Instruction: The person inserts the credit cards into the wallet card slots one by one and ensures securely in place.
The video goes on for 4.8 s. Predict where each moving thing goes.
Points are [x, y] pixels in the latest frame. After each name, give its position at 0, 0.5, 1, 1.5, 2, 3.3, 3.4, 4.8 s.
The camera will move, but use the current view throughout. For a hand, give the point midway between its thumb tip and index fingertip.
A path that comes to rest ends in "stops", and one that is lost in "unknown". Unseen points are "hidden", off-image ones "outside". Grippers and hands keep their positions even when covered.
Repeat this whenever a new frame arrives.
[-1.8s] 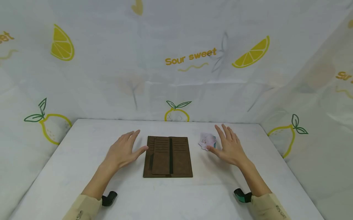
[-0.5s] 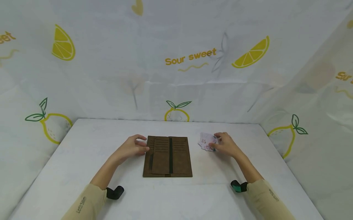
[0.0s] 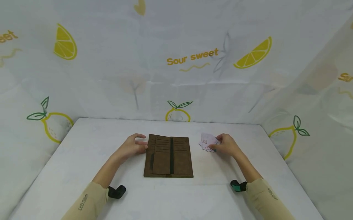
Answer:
pale pink floral card: [208, 141] [209, 141] [203, 137] [193, 136] [186, 137] [181, 144] [181, 145] [181, 149]
right hand: [218, 144] [220, 138] [212, 132] [203, 129] [195, 131] [189, 138] [189, 139] [188, 147]

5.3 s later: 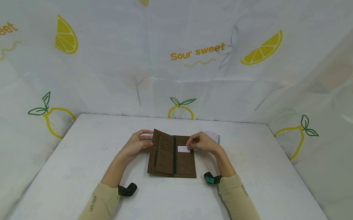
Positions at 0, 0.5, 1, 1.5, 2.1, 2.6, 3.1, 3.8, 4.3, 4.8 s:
pale pink floral card: [212, 136] [212, 136] [212, 136] [212, 136] [212, 136] [208, 142] [209, 141] [211, 140] [208, 138] [194, 131]
right hand: [192, 148] [192, 150] [193, 144] [214, 131] [221, 138] [220, 140] [221, 140] [223, 139] [220, 133] [209, 127]

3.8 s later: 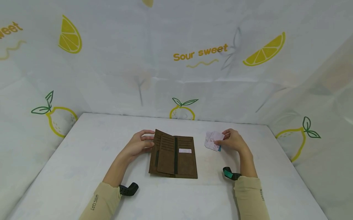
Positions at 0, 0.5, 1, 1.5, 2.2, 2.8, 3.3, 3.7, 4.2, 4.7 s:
pale pink floral card: [215, 140] [212, 138] [200, 131] [179, 135] [170, 140] [169, 142] [169, 142] [168, 145] [168, 147] [168, 148]
right hand: [224, 139] [222, 134] [211, 127] [190, 131] [180, 135] [179, 137] [178, 140] [176, 145] [176, 148] [176, 150]

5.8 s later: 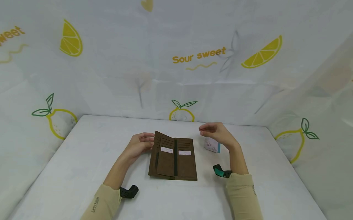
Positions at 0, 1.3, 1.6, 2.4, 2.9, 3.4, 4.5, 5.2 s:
pale pink floral card: [211, 144] [211, 143] [211, 143] [213, 141] [205, 137] [193, 136] [185, 141] [185, 143]
right hand: [205, 132] [217, 141] [218, 141] [221, 140] [214, 132] [204, 131] [194, 137] [193, 141]

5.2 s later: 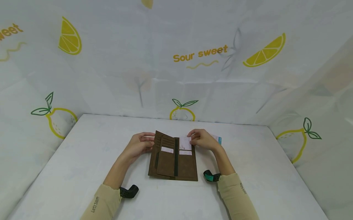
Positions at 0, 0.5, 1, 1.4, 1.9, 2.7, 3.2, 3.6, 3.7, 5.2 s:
pale pink floral card: [213, 141] [213, 141] [213, 141] [213, 141] [213, 141] [213, 141] [211, 143] [212, 142] [212, 142] [182, 135]
right hand: [193, 141] [193, 144] [193, 147] [193, 147] [193, 146] [211, 134] [218, 139] [218, 140] [218, 139] [190, 129]

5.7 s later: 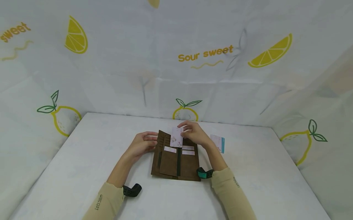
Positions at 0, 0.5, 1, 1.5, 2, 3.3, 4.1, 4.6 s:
pale pink floral card: [176, 137] [173, 138] [171, 138] [171, 140] [171, 142] [171, 145] stops
right hand: [183, 131] [179, 131] [178, 132] [178, 137] [177, 141] [182, 139] [216, 132] [220, 140]

